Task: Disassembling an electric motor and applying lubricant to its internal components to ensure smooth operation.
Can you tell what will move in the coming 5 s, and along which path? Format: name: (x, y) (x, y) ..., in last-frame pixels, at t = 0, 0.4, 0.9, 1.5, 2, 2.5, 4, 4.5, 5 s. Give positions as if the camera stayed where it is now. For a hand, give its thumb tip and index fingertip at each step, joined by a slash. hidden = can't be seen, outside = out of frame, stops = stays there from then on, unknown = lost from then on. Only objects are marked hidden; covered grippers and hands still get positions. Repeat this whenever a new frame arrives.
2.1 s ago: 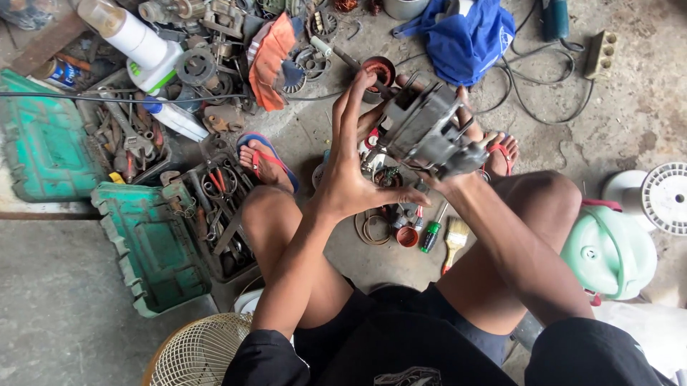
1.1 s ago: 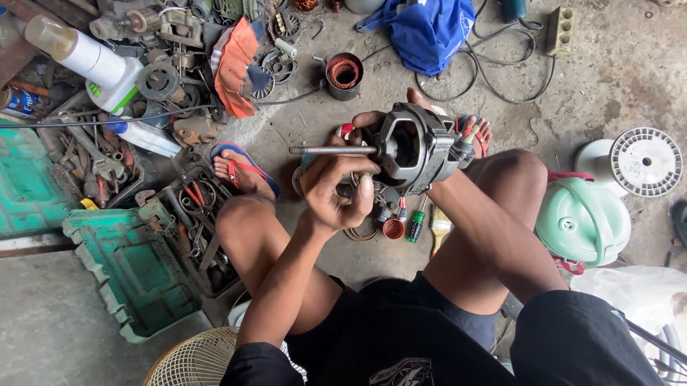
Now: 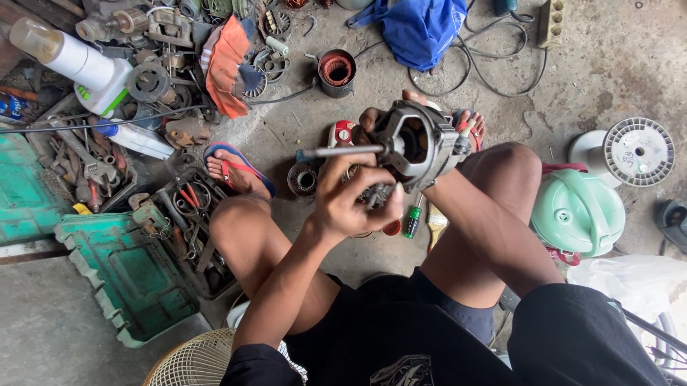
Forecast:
silver electric fan motor with shaft: (414, 145) (385, 123) (341, 131) (320, 158) (335, 150) (368, 174) (333, 186) (314, 148) (331, 145)
left hand: (399, 190)/(393, 181) (388, 159)/(340, 74) (318, 118)/(346, 100) (291, 122)/(354, 120) (302, 153)/(357, 122) (320, 164)/(363, 148) (326, 220)/(327, 171) (339, 174)/(302, 141) (312, 172)/(341, 147)
right hand: (383, 123)/(408, 80) (383, 120)/(410, 82) (400, 107)/(376, 77) (394, 139)/(399, 123) (440, 152)/(440, 133) (401, 209)/(411, 202) (392, 232)/(377, 231) (362, 157)/(360, 159) (362, 163)/(367, 147)

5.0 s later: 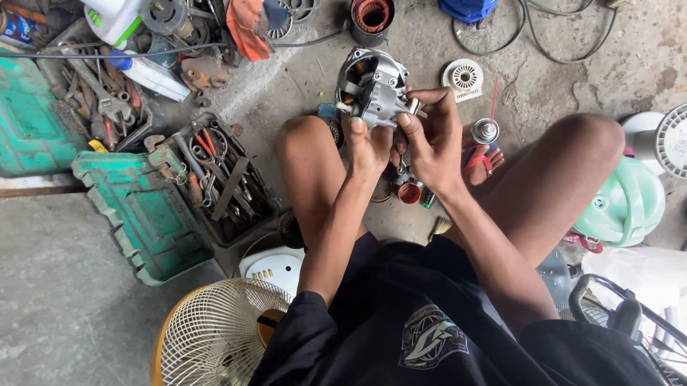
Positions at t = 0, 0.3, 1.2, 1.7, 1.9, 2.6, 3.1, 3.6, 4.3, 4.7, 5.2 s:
silver electric fan motor with shaft: (372, 89) (374, 94) (394, 137) (399, 126) (402, 121) (397, 132) (398, 141) (403, 158) (406, 177) (383, 171) (348, 106)
left hand: (349, 118)/(380, 94) (382, 145)/(366, 93) (403, 186)/(351, 108) (383, 171)/(370, 115) (369, 164)/(379, 120) (357, 171)/(393, 127) (367, 172)/(392, 138) (402, 210)/(384, 118) (386, 167)/(402, 137) (344, 107)/(396, 108) (305, 101)/(381, 82)
right hand: (405, 112)/(412, 95) (432, 110)/(418, 116) (464, 176)/(455, 151) (491, 117)/(505, 91) (459, 129)/(465, 99) (437, 176)/(427, 150) (447, 177)/(424, 180) (469, 188)/(452, 189) (458, 215)/(460, 193) (438, 77)/(417, 76) (420, 94)/(420, 77)

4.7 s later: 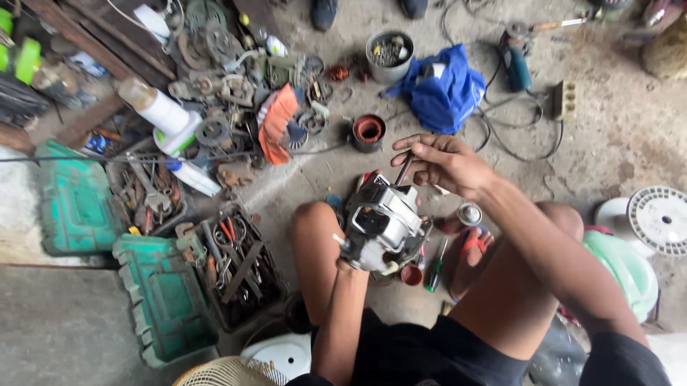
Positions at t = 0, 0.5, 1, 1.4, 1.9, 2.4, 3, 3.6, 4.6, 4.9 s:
silver electric fan motor with shaft: (382, 222) (349, 172) (349, 188) (348, 188) (342, 185) (338, 183) (342, 184) (346, 180) (351, 169) (359, 171)
left hand: (346, 173)/(387, 171) (315, 171)/(374, 153) (317, 197)/(371, 160) (316, 198)/(372, 152) (319, 205)/(370, 152) (312, 204)/(368, 151) (316, 205)/(371, 150) (315, 203)/(366, 148) (310, 196)/(365, 145) (320, 178)/(392, 154)
right hand: (416, 145)/(400, 146) (405, 160)/(404, 147) (404, 167)/(411, 175) (411, 173)/(415, 160) (419, 167)/(419, 152) (415, 158)/(425, 161) (419, 170)/(423, 159) (462, 130)/(459, 143) (429, 184)/(424, 177) (464, 183)/(510, 177)

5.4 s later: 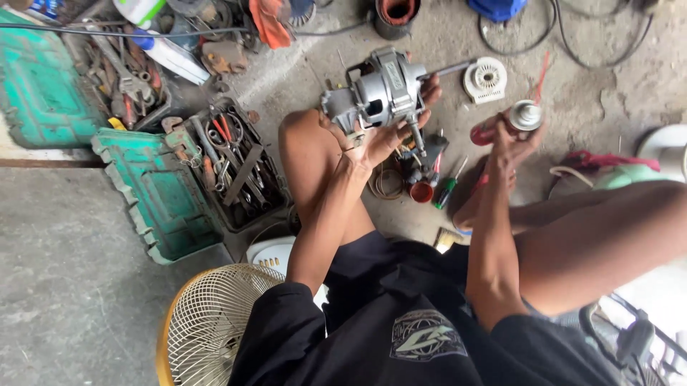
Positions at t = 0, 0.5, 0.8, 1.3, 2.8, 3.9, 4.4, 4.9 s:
silver electric fan motor with shaft: (382, 90) (378, 70) (357, 52) (352, 50) (360, 47) (342, 55) (332, 69) (325, 80)
red lubricant spray can with straw: (509, 123) hidden (458, 144) (411, 141) (413, 126) (520, 139) (473, 154) (451, 157)
left hand: (351, 71)/(422, 62) (323, 91)/(413, 51) (308, 66)/(386, 27) (310, 70)/(384, 27) (319, 70)/(391, 21) (300, 75)/(377, 19) (308, 98)/(362, 24) (303, 78)/(353, 34)
right hand: (500, 113)/(545, 101) (531, 121)/(617, 48) (440, 179)/(457, 124) (381, 154)/(402, 109) (373, 139)/(396, 98) (443, 154)/(491, 103) (419, 176)/(440, 127) (404, 175)/(426, 126)

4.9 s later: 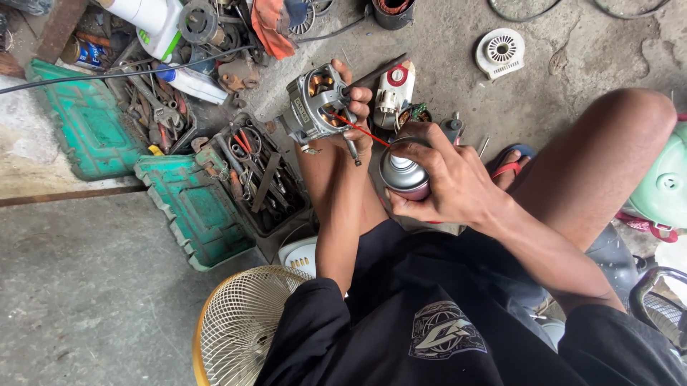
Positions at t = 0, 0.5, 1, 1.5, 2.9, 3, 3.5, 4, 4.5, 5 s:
silver electric fan motor with shaft: (318, 104) (337, 97) (331, 88) (334, 86) (328, 96) (326, 97) (327, 89) (360, 68) (369, 72) (360, 75)
red lubricant spray can with straw: (409, 177) (423, 168) (418, 157) (419, 153) (435, 167) (433, 167) (465, 163) (438, 152) (433, 150) (526, 96)
left hand: (298, 104)/(336, 58) (335, 64)/(352, 51) (310, 111)/(356, 42) (317, 119)/(356, 40) (313, 100)/(349, 50) (312, 99)/(347, 53) (314, 125)/(347, 38) (323, 95)/(364, 47) (335, 100)/(367, 51) (331, 93)/(356, 67)
right hand: (391, 189)/(401, 142) (401, 167)/(418, 117) (395, 159)/(419, 110) (395, 155)/(422, 109) (412, 175)/(432, 127) (411, 176)/(430, 127) (439, 171)/(475, 114) (413, 156)/(435, 108) (410, 154)/(432, 109) (518, 80)/(604, 0)

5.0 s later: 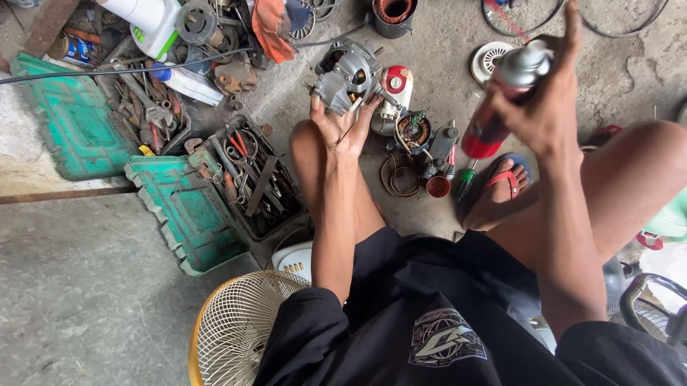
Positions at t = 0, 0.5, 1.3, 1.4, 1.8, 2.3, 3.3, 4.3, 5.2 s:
silver electric fan motor with shaft: (346, 77) (358, 89) (337, 111) (336, 112) (334, 123) (337, 119) (340, 127) stops
red lubricant spray can with straw: (505, 99) (510, 102) (475, 104) stops
left hand: (318, 95)/(342, 70) (320, 126)/(380, 61) (316, 133)/(371, 73) (319, 132)/(370, 75) (318, 145)/(375, 81) (319, 143)/(376, 81) (321, 142)/(374, 83) (324, 132)/(375, 84) (328, 126)/(376, 84)
right hand: (497, 84)/(574, 9) (500, 101)/(561, 59) (441, 105)/(434, 79) (432, 104)/(431, 86) (435, 109)/(445, 100) (435, 114)/(437, 90) (409, 131)/(449, 108) (432, 180)/(456, 182) (443, 202)/(422, 182)

